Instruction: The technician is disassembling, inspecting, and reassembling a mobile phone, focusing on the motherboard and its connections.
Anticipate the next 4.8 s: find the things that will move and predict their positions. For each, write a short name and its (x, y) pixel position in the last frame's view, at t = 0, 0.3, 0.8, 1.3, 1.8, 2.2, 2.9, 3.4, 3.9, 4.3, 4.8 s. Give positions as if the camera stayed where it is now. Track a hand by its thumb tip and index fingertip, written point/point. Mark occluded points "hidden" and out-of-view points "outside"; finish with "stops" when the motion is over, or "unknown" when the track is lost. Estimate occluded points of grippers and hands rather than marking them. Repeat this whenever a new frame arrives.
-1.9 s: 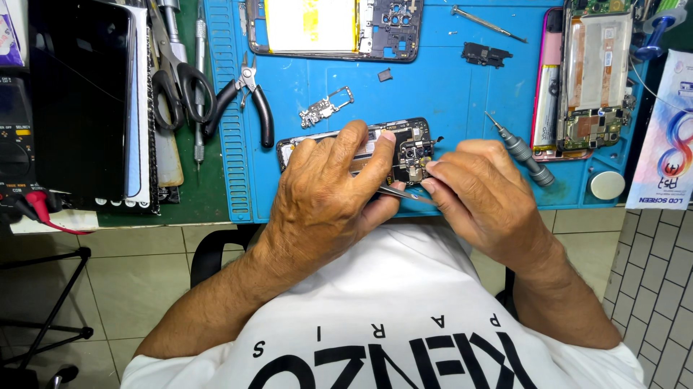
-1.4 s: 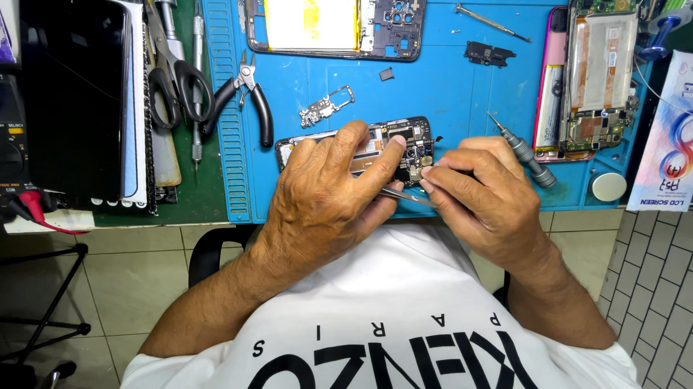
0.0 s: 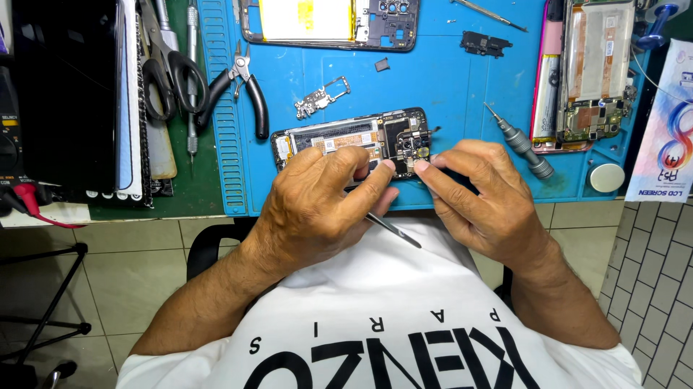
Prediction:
metal tweezers: (377, 219) (380, 218) (380, 216) (382, 216) (382, 221) (380, 218) (379, 217) (380, 218) (376, 212) (376, 208) (370, 207)
left hand: (396, 187)/(386, 166) (380, 171)/(389, 168) (380, 172)/(387, 165) (396, 189)/(389, 164) (395, 187)/(388, 168) (375, 168)/(387, 167) (375, 166)/(385, 167) (377, 169)/(385, 165) (392, 178)/(374, 167) (386, 174)/(376, 165) (383, 176)/(376, 168)
right hand: (433, 186)/(420, 167) (418, 183)/(419, 171) (418, 184)/(423, 178) (418, 189)/(417, 183) (430, 171)/(430, 159) (421, 173)/(422, 153) (416, 169)/(420, 158) (418, 170)/(434, 161) (424, 166)/(429, 163) stops

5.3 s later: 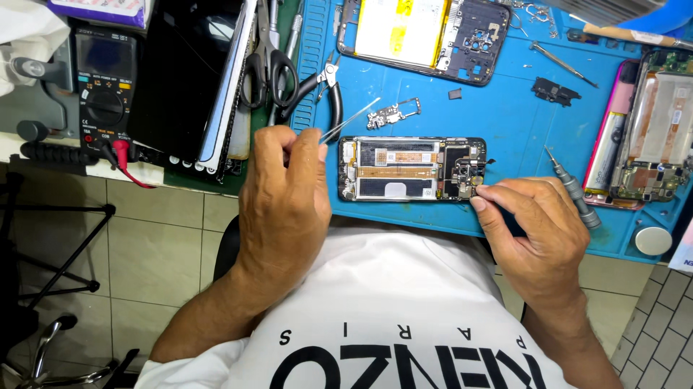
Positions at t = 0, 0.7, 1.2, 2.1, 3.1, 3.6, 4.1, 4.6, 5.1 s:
metal tweezers: (334, 132) (313, 123) stops
left hand: (321, 145)/(319, 131) (432, 200)/(427, 187) (434, 192)/(437, 188) (427, 190)/(429, 198) (428, 200)/(425, 198) (438, 204)/(434, 153) (441, 191)/(453, 136) (430, 172)/(450, 138) (433, 194)/(430, 197)

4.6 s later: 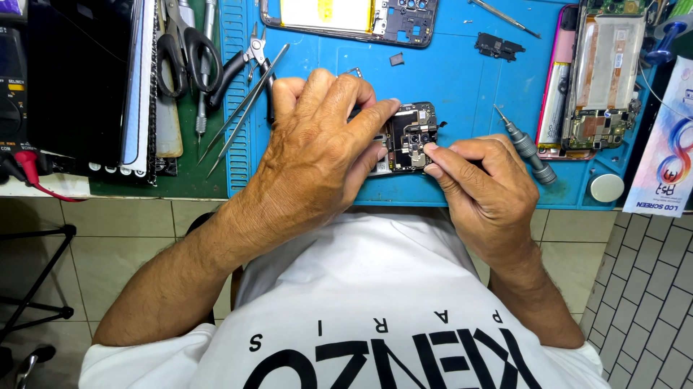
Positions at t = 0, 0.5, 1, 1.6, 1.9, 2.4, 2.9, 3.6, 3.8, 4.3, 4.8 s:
left hand: (379, 144)/(393, 105) (383, 167)/(379, 171) (417, 182)/(411, 183) (432, 193)/(422, 180) (403, 195)/(400, 197) (376, 205)/(376, 218) (363, 147)/(363, 131) (396, 181)/(391, 118) (403, 183)/(390, 109) (410, 176)/(396, 105) (414, 166)/(413, 108)

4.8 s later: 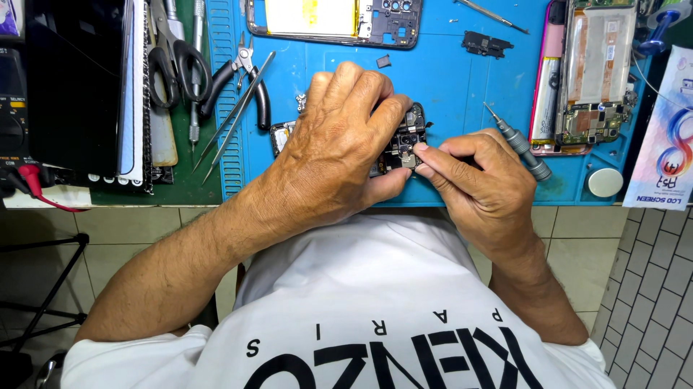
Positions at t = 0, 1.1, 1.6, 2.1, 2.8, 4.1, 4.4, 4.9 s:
left hand: (405, 167)/(399, 110) (403, 145)/(398, 121) (406, 157)/(400, 117) (405, 168)/(401, 115) (404, 161)/(403, 115) (410, 152)/(409, 96) (412, 169)/(407, 95) (405, 159)/(395, 105)
right hand: (420, 160)/(420, 149) (418, 161)/(419, 155) (420, 159)/(419, 152) (454, 150)/(436, 156) (437, 161)/(428, 160) (435, 157)/(421, 158) stops

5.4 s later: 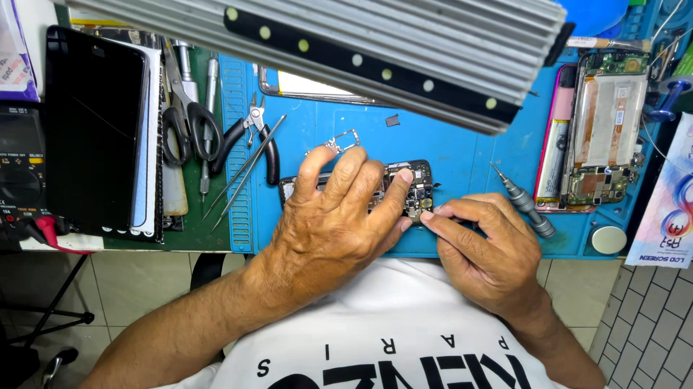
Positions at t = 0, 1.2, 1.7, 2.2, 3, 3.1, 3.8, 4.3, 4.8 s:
left hand: (412, 213)/(405, 174) (396, 234)/(377, 179) (395, 238)/(375, 183) (395, 235)/(378, 182) (394, 236)/(376, 177) (395, 237)/(376, 176) (399, 229)/(386, 187) (401, 226)/(390, 193) (405, 231)/(392, 193)
right hand: (441, 220)/(426, 217) (430, 220)/(436, 217) (434, 217)/(439, 219) (433, 225)/(437, 222) (421, 225)/(429, 216) (422, 226)/(430, 216) (426, 227)/(428, 209) (430, 221)/(429, 207) (431, 222)/(433, 210)

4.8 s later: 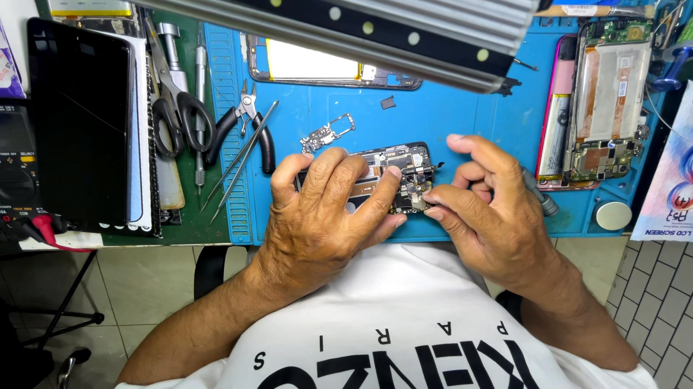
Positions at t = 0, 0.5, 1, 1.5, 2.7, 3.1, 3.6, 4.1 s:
right hand: (432, 202)/(434, 191) (429, 203)/(430, 190) (423, 203)/(423, 191) (423, 198)/(424, 190) (419, 196)/(422, 190) (434, 196)/(419, 189) (425, 201)/(423, 189) (426, 200)/(430, 186)

